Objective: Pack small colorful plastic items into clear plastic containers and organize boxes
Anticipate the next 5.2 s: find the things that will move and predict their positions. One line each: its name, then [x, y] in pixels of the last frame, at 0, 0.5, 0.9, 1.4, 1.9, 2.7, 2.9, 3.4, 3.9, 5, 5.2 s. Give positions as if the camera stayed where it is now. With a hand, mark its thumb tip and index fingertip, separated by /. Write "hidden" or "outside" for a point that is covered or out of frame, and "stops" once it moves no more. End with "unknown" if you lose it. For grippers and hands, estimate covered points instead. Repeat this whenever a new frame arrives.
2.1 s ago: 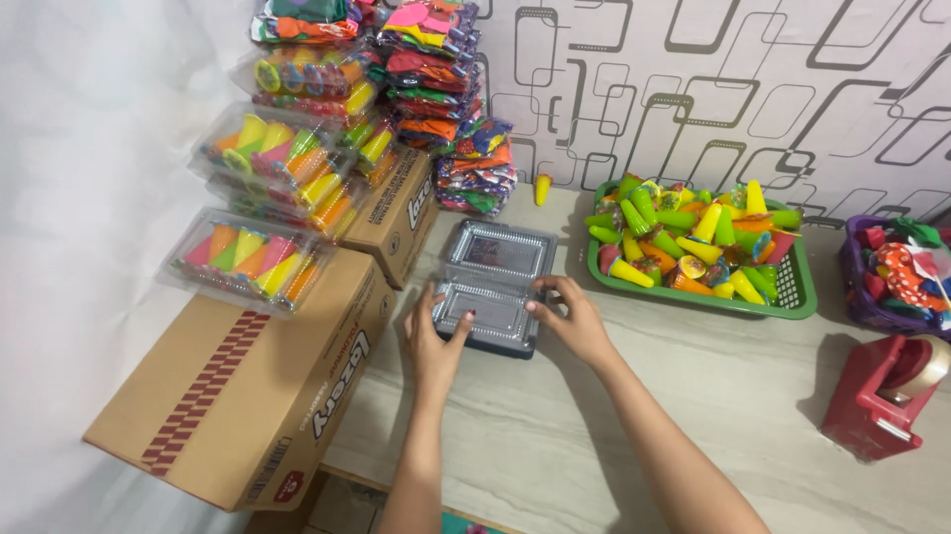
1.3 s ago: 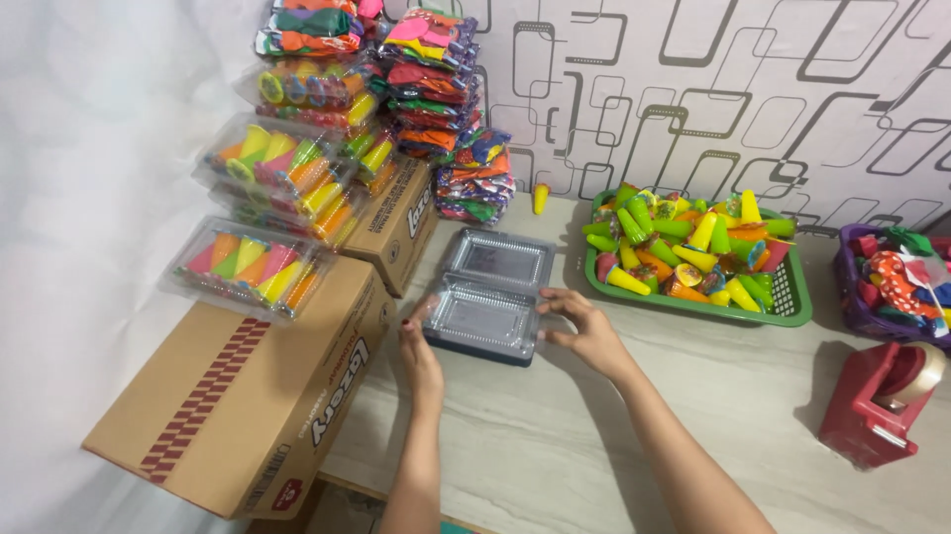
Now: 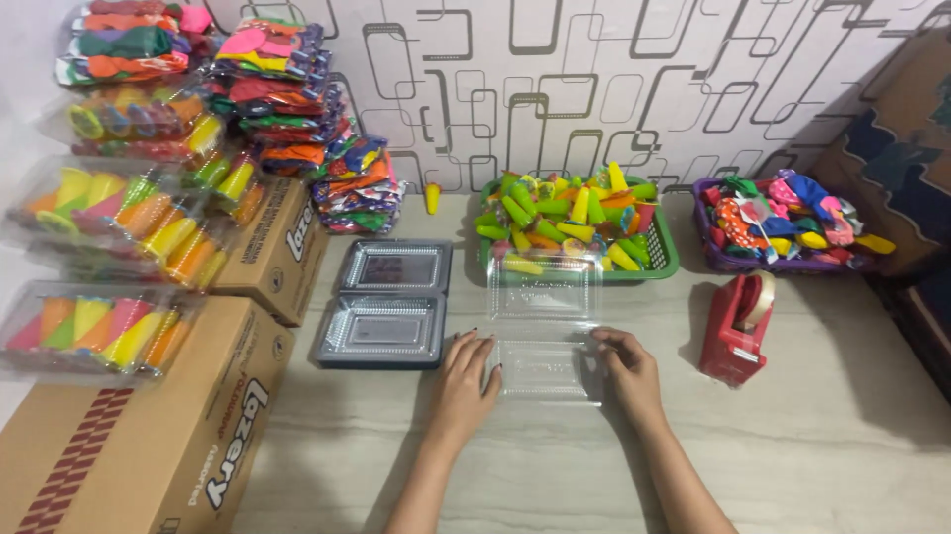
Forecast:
green plastic cone: hidden hidden hidden hidden hidden hidden hidden hidden hidden [537, 328] [539, 349]
left hand: [497, 367]/[494, 340] [514, 359]/[504, 330] [515, 361]/[505, 330] [515, 361]/[506, 327] [510, 357]/[504, 324] [512, 256]/[499, 226] [507, 229]/[504, 201] [513, 225]/[513, 192] [507, 213]/[509, 191] [530, 315]/[533, 307] [509, 341]/[513, 325]
right hand: [604, 350]/[594, 337] [603, 349]/[603, 333] [604, 349]/[603, 332] [607, 349]/[605, 331] [606, 351]/[606, 330] [587, 271]/[587, 250] [552, 250]/[553, 232] [532, 234]/[532, 225] [531, 231]/[533, 225] [552, 340]/[552, 334] [548, 366]/[549, 357]

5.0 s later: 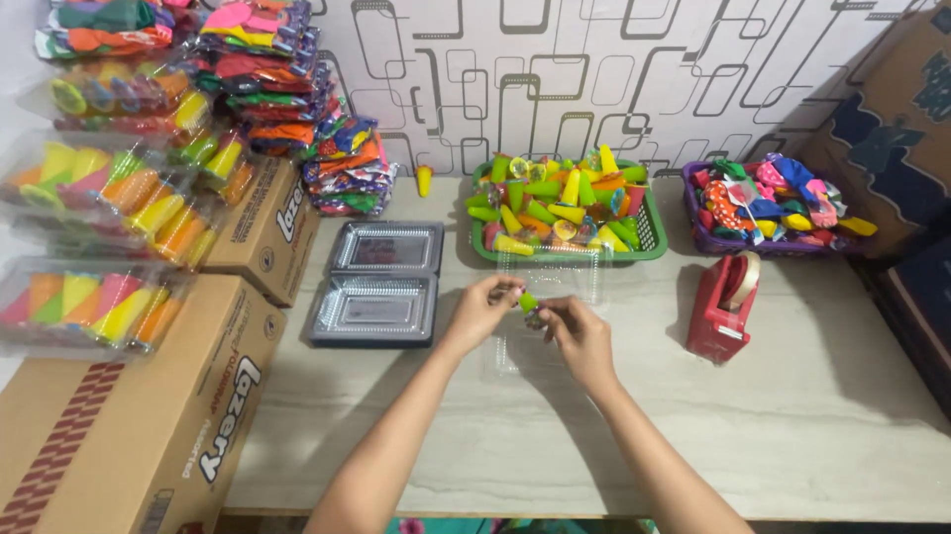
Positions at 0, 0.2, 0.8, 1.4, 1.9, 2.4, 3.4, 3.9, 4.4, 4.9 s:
green plastic cone: [528, 303] [528, 323] [516, 341] [514, 340] [514, 338] [512, 336] [509, 333] [509, 334] [513, 337] [513, 344]
left hand: [520, 291]/[523, 282] [500, 316]/[504, 301] [499, 354]/[497, 323] [499, 344]/[508, 328] [510, 366]/[506, 338] [508, 363]/[506, 347] [498, 357]/[506, 339] [498, 357]/[506, 340] [497, 356]/[505, 338] [484, 284]/[491, 266]
right hand: [541, 313]/[541, 307] [537, 339]/[538, 330] [525, 358]/[529, 354] [525, 358]/[530, 351] [531, 362]/[527, 350] [528, 372]/[522, 351] [529, 367]/[521, 345] [529, 368]/[522, 347] [530, 370]/[525, 350] [549, 256]/[546, 245]

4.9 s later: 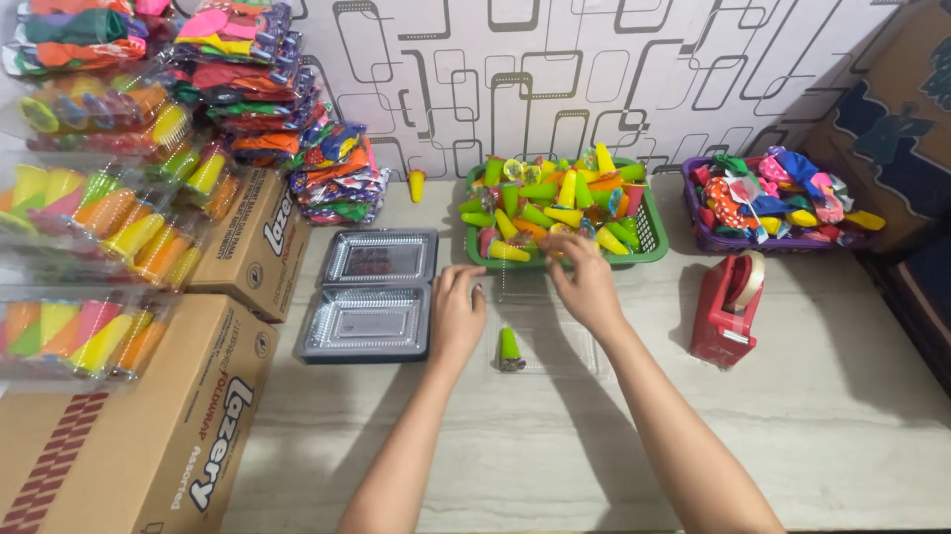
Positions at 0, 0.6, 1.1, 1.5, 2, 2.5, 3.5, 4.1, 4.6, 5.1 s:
yellow plastic cone: [508, 252] [508, 252] [501, 228] [509, 219] [534, 270] [538, 332] [522, 350] [521, 344] stops
left hand: [477, 292]/[485, 274] [492, 246]/[487, 243] [482, 219]/[482, 225] [488, 213]/[488, 214] [531, 262]/[529, 246] [533, 311]/[537, 308] [501, 369]/[505, 348] stops
right hand: [544, 262]/[540, 250] [528, 240]/[526, 238] [518, 230]/[520, 230] [524, 230]/[524, 215] [535, 291]/[547, 273] [534, 357]/[542, 336] [521, 388]/[523, 353] [525, 390]/[533, 359] stops

